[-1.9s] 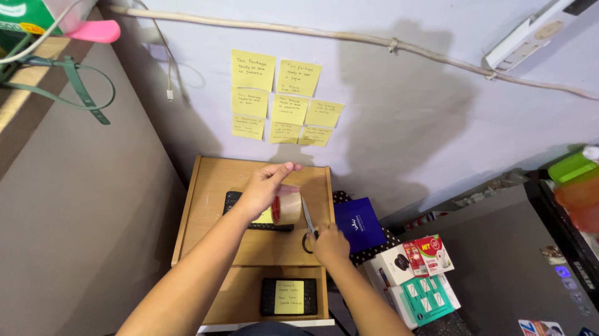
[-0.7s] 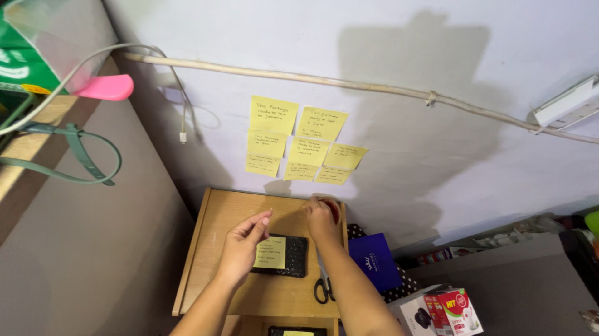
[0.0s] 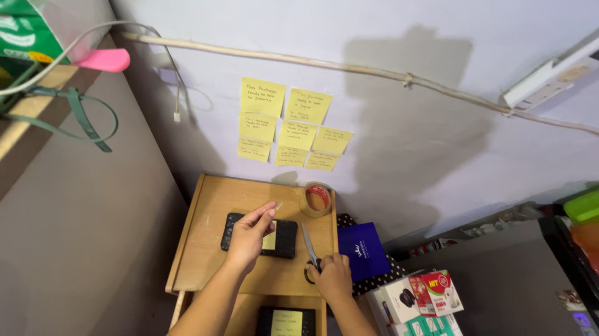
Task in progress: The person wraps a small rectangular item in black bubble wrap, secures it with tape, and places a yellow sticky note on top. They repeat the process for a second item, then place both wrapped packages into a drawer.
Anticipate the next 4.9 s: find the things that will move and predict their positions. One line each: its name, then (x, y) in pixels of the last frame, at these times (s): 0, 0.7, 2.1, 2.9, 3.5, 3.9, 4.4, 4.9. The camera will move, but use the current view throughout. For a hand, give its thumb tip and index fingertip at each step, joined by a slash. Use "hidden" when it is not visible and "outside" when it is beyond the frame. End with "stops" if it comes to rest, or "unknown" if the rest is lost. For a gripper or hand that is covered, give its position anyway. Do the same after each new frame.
black-handled scissors: (312, 257) (343, 271) (301, 294) (282, 293) (277, 293) (277, 289) (280, 287) (286, 285)
strip of clear tape: (279, 206) (295, 236) (275, 222) (271, 226) (268, 224) (264, 224) stops
left hand: (272, 212)/(275, 205) (291, 246)/(297, 232) (259, 224)/(265, 225) (262, 226)/(267, 225) (256, 226)/(263, 225) (256, 226)/(264, 226) (256, 225)/(263, 227) (252, 226)/(257, 230)
right hand: (306, 267)/(322, 268) (326, 278)/(332, 279) (293, 298)/(297, 298) (283, 295)/(285, 302) (278, 296)/(282, 303) (277, 294)/(283, 303) (278, 293)/(283, 302) (281, 290)/(287, 299)

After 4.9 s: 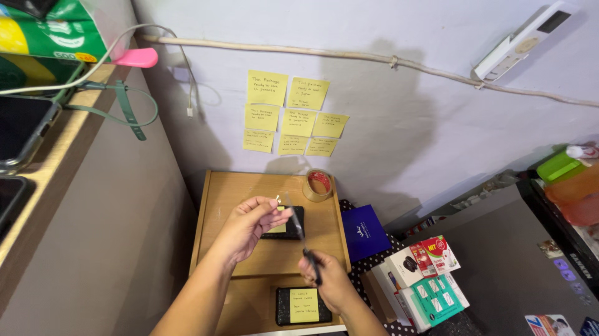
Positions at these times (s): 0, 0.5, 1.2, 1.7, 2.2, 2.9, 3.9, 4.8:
black-handled scissors: (305, 248) (312, 246) (322, 250) (326, 240) stops
strip of clear tape: (279, 199) (278, 186) (286, 185) (263, 192) (271, 198) (279, 211) (262, 202) (262, 203)
left hand: (269, 202)/(274, 205) (267, 189)/(275, 191) (270, 185)/(278, 185) (255, 197)/(264, 197) (259, 201)/(269, 202) (272, 205)/(278, 206) (247, 203)/(252, 200) (251, 203)/(255, 200)
right hand: (298, 259)/(304, 267) (308, 262)/(314, 268) (346, 253)/(338, 282) (322, 254)/(332, 255) (321, 251)/(333, 255) (289, 215)/(288, 215) (272, 202)/(272, 206) (267, 206)/(284, 199)

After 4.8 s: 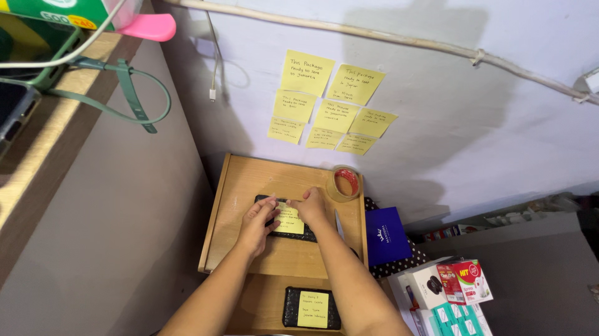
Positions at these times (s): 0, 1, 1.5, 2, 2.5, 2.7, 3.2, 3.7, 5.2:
strip of clear tape: (283, 201) (295, 209) (291, 229) (288, 238) (286, 240) (285, 239) (284, 240) (286, 242) hidden
left hand: (272, 203)/(276, 198) (285, 212)/(295, 211) (277, 242)/(282, 226) (275, 241)/(283, 235) (274, 244)/(280, 239) (274, 243)/(280, 239) (276, 242)/(281, 239) (275, 242)/(281, 239) (254, 224)/(250, 210)
right hand: (288, 202)/(306, 197) (302, 210)/(300, 211) (302, 228)/(303, 232) (295, 235)/(294, 239) (293, 235)/(294, 239) (291, 236)/(295, 240) (290, 237)/(304, 247) (287, 249)/(305, 249) (320, 233)/(334, 232)

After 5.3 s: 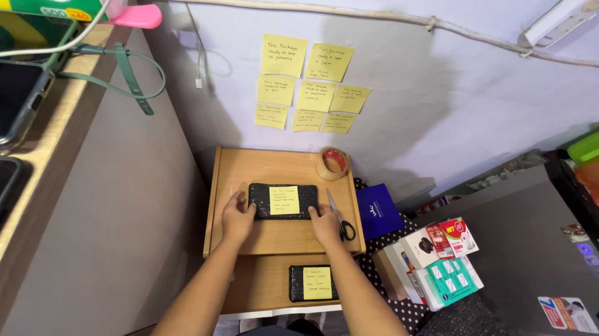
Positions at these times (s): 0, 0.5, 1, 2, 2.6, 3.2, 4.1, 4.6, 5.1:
larger black wrapped package with yellow note: (284, 201) (292, 199) (312, 202) (369, 225) (361, 233) (352, 233) (296, 238) (293, 238) (296, 265)
wooden drawer with white front: (279, 285) (279, 285) (279, 285) (285, 274) (285, 282) (289, 284) (282, 288) stops
left hand: (254, 204)/(241, 190) (260, 200)/(257, 187) (277, 205)/(273, 190) (291, 305)/(297, 300) (295, 323)/(293, 318) (299, 325)/(299, 303) (258, 263)/(241, 241) (252, 251)/(251, 236) (245, 255)/(240, 244)
right hand: (310, 208)/(320, 207) (319, 211)/(327, 201) (343, 215)/(345, 203) (395, 258)/(394, 248) (389, 264)/(388, 252) (380, 264)/(382, 251) (331, 258)/(332, 242) (328, 256)/(329, 240) (335, 270)/(330, 259)

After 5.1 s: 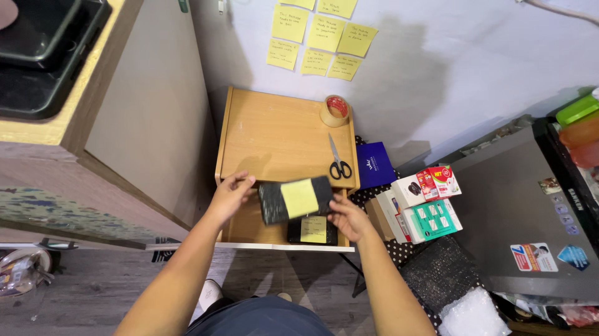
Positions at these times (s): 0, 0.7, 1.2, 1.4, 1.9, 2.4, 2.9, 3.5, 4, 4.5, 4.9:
larger black wrapped package with yellow note: (297, 199) (271, 206) (252, 207) (247, 205) (242, 212) stops
smaller black wrapped package with yellow note: (313, 231) (313, 231) (313, 231) (313, 231) (313, 231) (311, 229) (312, 229) (321, 224) (328, 214) stops
left hand: (251, 179)/(247, 174) (227, 197)/(225, 190) (226, 212)/(220, 200) (226, 217)/(217, 205) (231, 211)/(220, 195) (288, 225)/(294, 209) (303, 240)/(311, 213) (319, 237)/(305, 217) (365, 222)/(356, 195) (391, 233)/(394, 211) (416, 258)/(424, 239)
right hand: (332, 203)/(329, 196) (302, 203)/(301, 197) (269, 192)/(281, 183) (255, 201)/(272, 181) (257, 220)/(260, 191) (335, 210)/(336, 205) (363, 231)/(362, 225) (370, 232)/(368, 228) (389, 227)/(385, 222) (415, 251)/(413, 246) (442, 284)/(441, 280)

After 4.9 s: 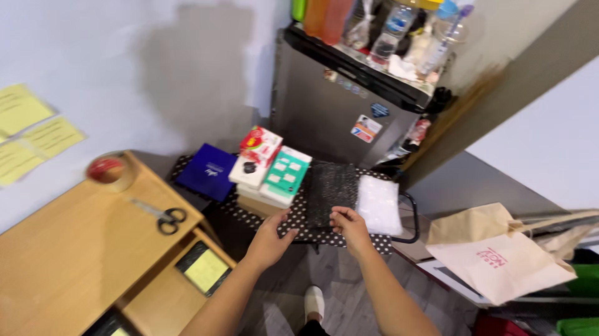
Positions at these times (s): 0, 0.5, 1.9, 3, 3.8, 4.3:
black bubble wrap sheet: (331, 195) (326, 192) (346, 190) (165, 258) (146, 253) (135, 251)
left hand: (295, 231)/(287, 209) (336, 201)/(326, 186) (326, 180)/(319, 182) (64, 303)/(90, 292) (43, 301)/outside (136, 279)/(101, 270)
right hand: (336, 214)/(334, 211) (362, 196)/(360, 193) (381, 170)/(387, 164) (180, 238)/(176, 224) (168, 216)/(174, 193) (145, 265)/(130, 244)

